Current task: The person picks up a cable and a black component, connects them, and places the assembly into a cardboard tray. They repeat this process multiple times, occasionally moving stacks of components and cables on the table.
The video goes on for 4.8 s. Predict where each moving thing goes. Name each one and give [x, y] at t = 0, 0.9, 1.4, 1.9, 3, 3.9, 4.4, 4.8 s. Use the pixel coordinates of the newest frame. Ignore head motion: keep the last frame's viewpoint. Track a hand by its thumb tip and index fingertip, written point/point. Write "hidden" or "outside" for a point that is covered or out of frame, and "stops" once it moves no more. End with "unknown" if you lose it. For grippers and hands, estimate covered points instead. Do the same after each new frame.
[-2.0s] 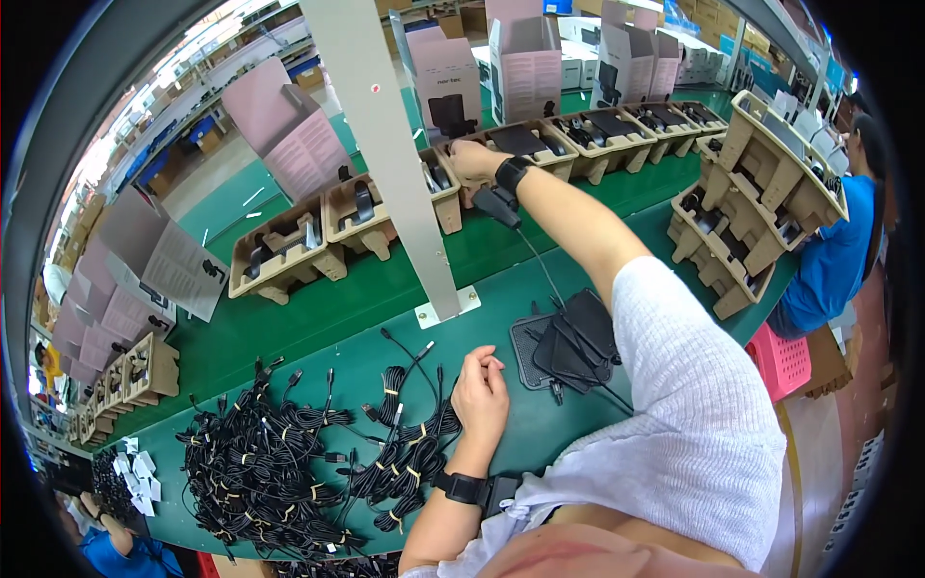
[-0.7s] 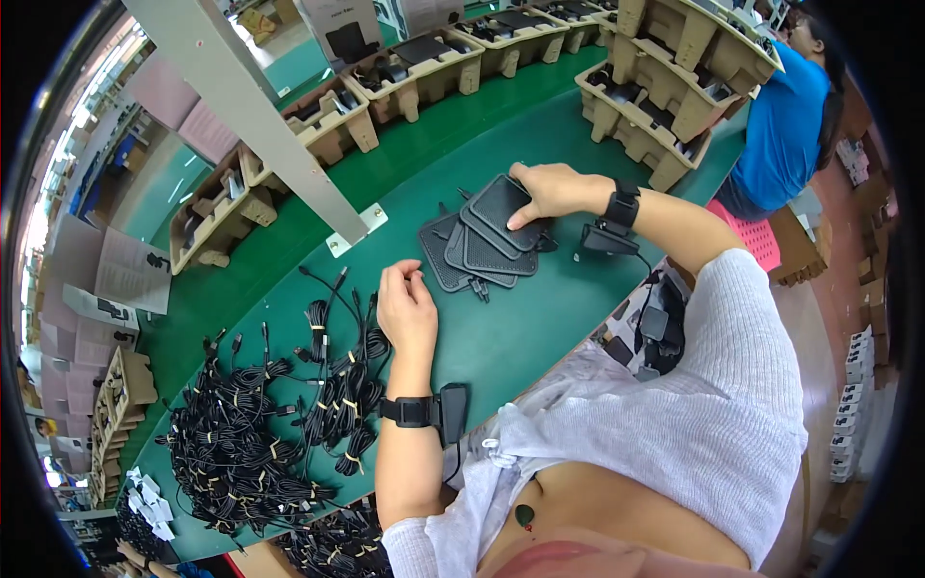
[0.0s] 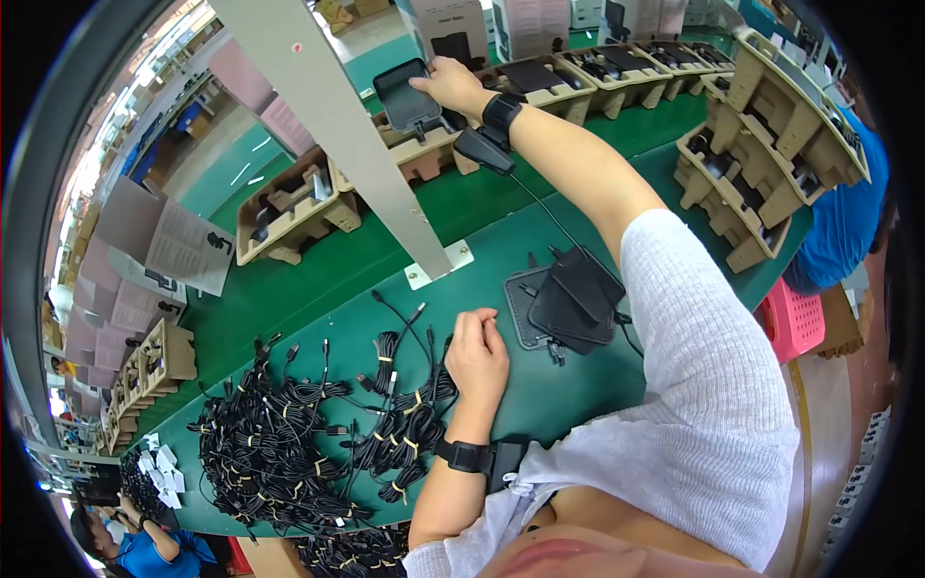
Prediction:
black square pad: [406, 94] hidden hidden hidden [491, 78] stops
bundled black USB cable: [384, 361] [384, 361] [384, 361] [384, 361] [426, 238] [502, 342] [513, 311] [501, 214]
right hand: [407, 86]/[425, 79] [388, 111]/[389, 109] [413, 116]/[420, 115] [455, 257]/[445, 262] [428, 257]/[425, 242] [492, 342]/[449, 315] [521, 316]/[499, 292] [504, 221]/[499, 207]

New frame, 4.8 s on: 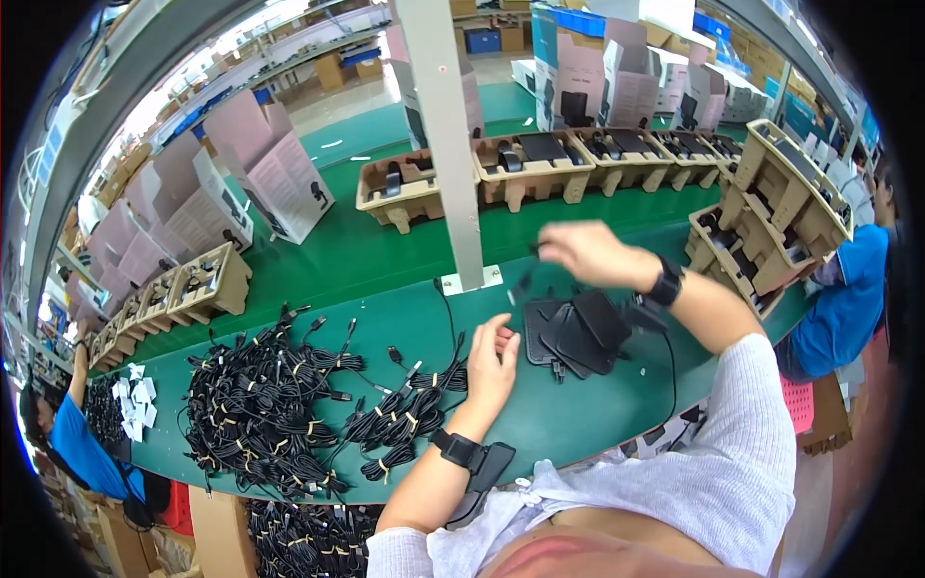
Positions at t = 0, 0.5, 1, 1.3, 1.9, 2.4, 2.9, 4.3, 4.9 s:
black square pad: [582, 341] [582, 341] [582, 341] [582, 341] [582, 341] [582, 341] [582, 341] [519, 334] [515, 304]
bundled black USB cable: [543, 250] [504, 140] hidden hidden hidden hidden hidden hidden hidden
left hand: [520, 340]/[511, 318] [516, 341]/[509, 326] [515, 344]/[516, 335] [513, 343]/[515, 334] [515, 339]/[518, 334] [516, 335]/[519, 331] [514, 333]/[514, 320] [475, 320]/[463, 306] [473, 320]/[472, 317]
right hand: [545, 256]/[543, 245] [505, 136]/[506, 133] [487, 134]/[493, 135] [489, 144]/[502, 133] [508, 144]/[514, 134] [512, 142]/[520, 140] [563, 332]/[543, 281] [496, 313]/[498, 298] [510, 279]/[508, 283]

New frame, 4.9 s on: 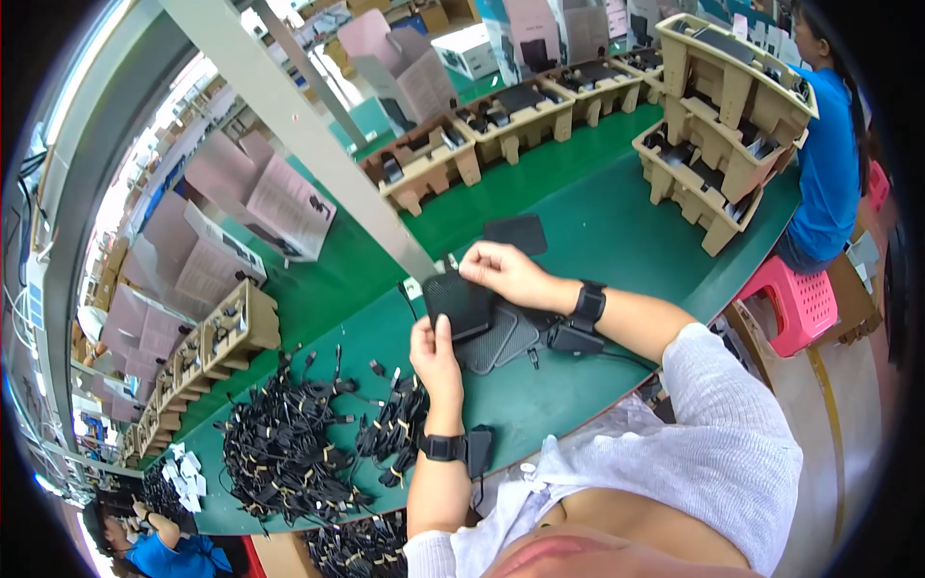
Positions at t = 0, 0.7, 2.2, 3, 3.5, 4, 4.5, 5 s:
black square pad: [515, 236] [515, 236] [541, 236] hidden hidden hidden [586, 276] [586, 276]
black square pad: [457, 303] [464, 312] [442, 127] [442, 127] [442, 127] [442, 127] [442, 127] hidden
black square pad: [481, 344] [481, 344] [514, 325] hidden hidden [518, 336] stops
bundled black USB cable: [402, 396] [402, 396] [402, 396] [411, 388] [345, 368] [442, 347] [464, 141] [425, 129]
left hand: [442, 318]/[443, 315] [462, 324]/[447, 308] [507, 323]/[491, 296] [533, 328]/[531, 311] [460, 298]/[446, 269] [469, 313]/[466, 295] [459, 322]/[463, 308] [467, 325]/[473, 316]
right hand: [465, 270]/[466, 273] [484, 303]/[476, 292] [528, 254]/[513, 238] [439, 389]/[419, 369] [384, 345]/[367, 332] [479, 334]/[435, 323] [467, 146]/[472, 142] [422, 116]/[437, 113]

